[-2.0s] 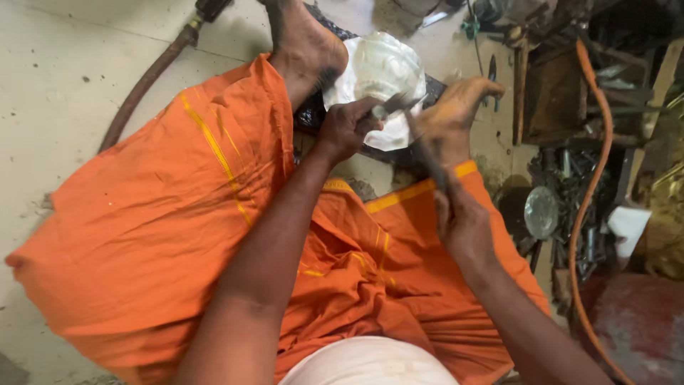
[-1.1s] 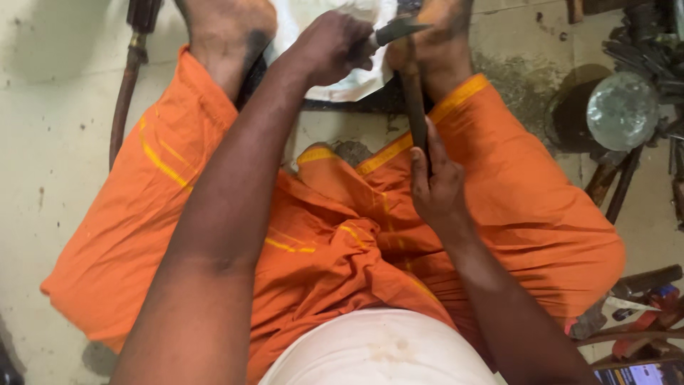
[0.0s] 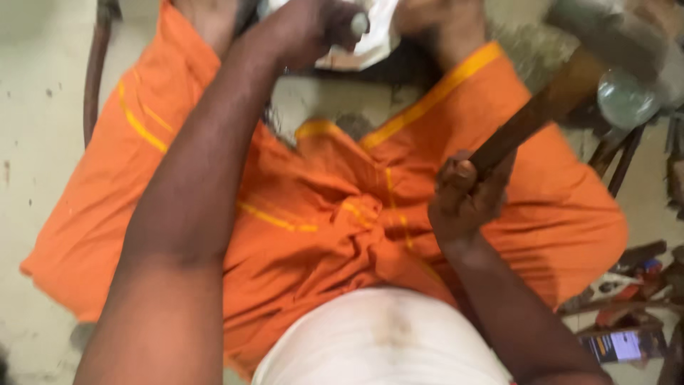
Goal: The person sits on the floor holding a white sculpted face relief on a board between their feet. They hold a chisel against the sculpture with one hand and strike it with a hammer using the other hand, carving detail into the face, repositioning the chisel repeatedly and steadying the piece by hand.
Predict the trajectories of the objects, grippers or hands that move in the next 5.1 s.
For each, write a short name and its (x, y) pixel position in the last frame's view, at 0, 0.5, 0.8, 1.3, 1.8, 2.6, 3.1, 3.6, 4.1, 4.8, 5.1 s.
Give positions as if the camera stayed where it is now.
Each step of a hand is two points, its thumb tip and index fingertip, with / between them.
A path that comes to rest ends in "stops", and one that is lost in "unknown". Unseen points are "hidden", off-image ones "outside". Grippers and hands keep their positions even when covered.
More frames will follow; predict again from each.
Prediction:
wooden-handled hammer: (545, 107) (437, 84) (464, 73) (467, 105) (500, 111) (562, 58) (416, 73) (429, 55) (428, 85) (401, 87) (417, 77)
short yellowish chisel: (356, 27) outside outside (367, 17) (356, 27) outside outside outside outside (252, 42) (249, 41)
left hand: (334, 44)/(366, 31) outside (368, 17)/(366, 2) (362, 28)/(366, 12) (344, 35)/(363, 17) (360, 8)/(366, 3) (353, 8)/outside (363, 5)/outside outside (268, 54)/(256, 29) (265, 53)/(252, 28)
right hand: (414, 145)/(429, 114) (430, 141)/(447, 109) (448, 141)/(466, 107) (428, 140)/(447, 107) (443, 149)/(467, 113) (492, 137)/(518, 105) (419, 128)/(434, 98) (430, 114)/(444, 88) (425, 139)/(439, 111) (409, 129)/(421, 99) (418, 128)/(431, 96)

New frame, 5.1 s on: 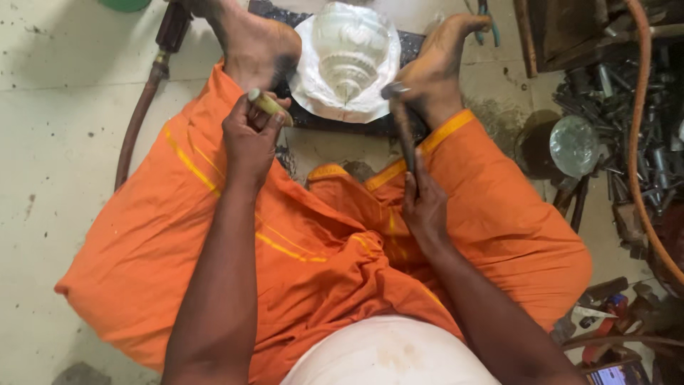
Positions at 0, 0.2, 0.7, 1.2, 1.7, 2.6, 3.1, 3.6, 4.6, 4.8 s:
wooden-handled hammer: (405, 136) (412, 134) (405, 135) (411, 127) (383, 136) (375, 123) (389, 131) (387, 134) (376, 134) (373, 136)
right hand: (408, 177)/(418, 151) (413, 174)/(423, 148) (415, 173)/(423, 148) (418, 166)/(427, 141) (398, 178)/(404, 151) (393, 170)/(396, 142) (401, 177)/(406, 150) (397, 180)/(400, 153) (393, 178)/(399, 151) (392, 177)/(397, 149)

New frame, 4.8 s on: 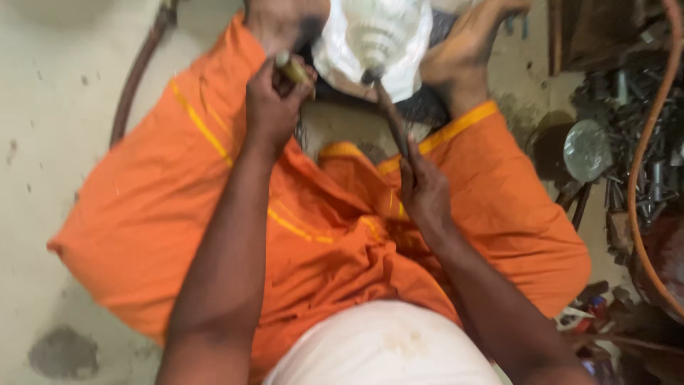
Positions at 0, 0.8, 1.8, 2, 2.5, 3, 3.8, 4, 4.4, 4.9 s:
wooden-handled hammer: (391, 118) (404, 119) (416, 125) (432, 117) (433, 114) (420, 107) (423, 113) (418, 114) (476, 119) (481, 95)
short yellowish chisel: (294, 71) (291, 75) (288, 77) (290, 77) (287, 79) (286, 80) (284, 79) (284, 84) (392, 38) (403, 51)
left hand: (307, 83)/(301, 66) (305, 86)/(298, 68) (301, 87)/(295, 68) (300, 87)/(296, 67) (298, 89)/(294, 69) (296, 89)/(292, 70) (293, 87)/(288, 69) (298, 82)/(294, 69) (398, 55)/(397, 39) (421, 50)/(404, 59)
right hand: (405, 162)/(415, 134) (413, 169)/(422, 142) (419, 169)/(429, 141) (431, 165)/(442, 139) (431, 160)/(443, 133) (430, 152)/(439, 123) (433, 156)/(443, 127) (432, 156)/(441, 129) (472, 168)/(480, 141) (489, 128)/(502, 88)

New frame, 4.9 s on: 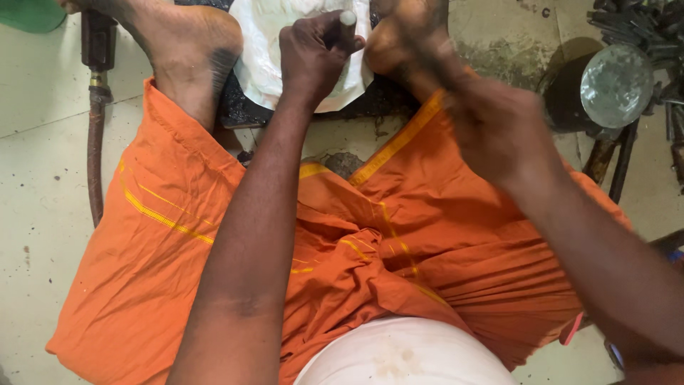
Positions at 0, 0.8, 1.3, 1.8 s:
wooden-handled hammer: (433, 62) (536, 48) (421, 63) (516, 75)
short yellowish chisel: (344, 28) (340, 45) (338, 38) (334, 50)
left hand: (363, 21)/(351, 36) (356, 44)/(339, 33) (352, 48)/(342, 39) (354, 51)/(337, 44)
right hand: (455, 98)/(455, 47) (496, 76)/(481, 56) (472, 110)/(471, 93) (486, 96)/(483, 94)

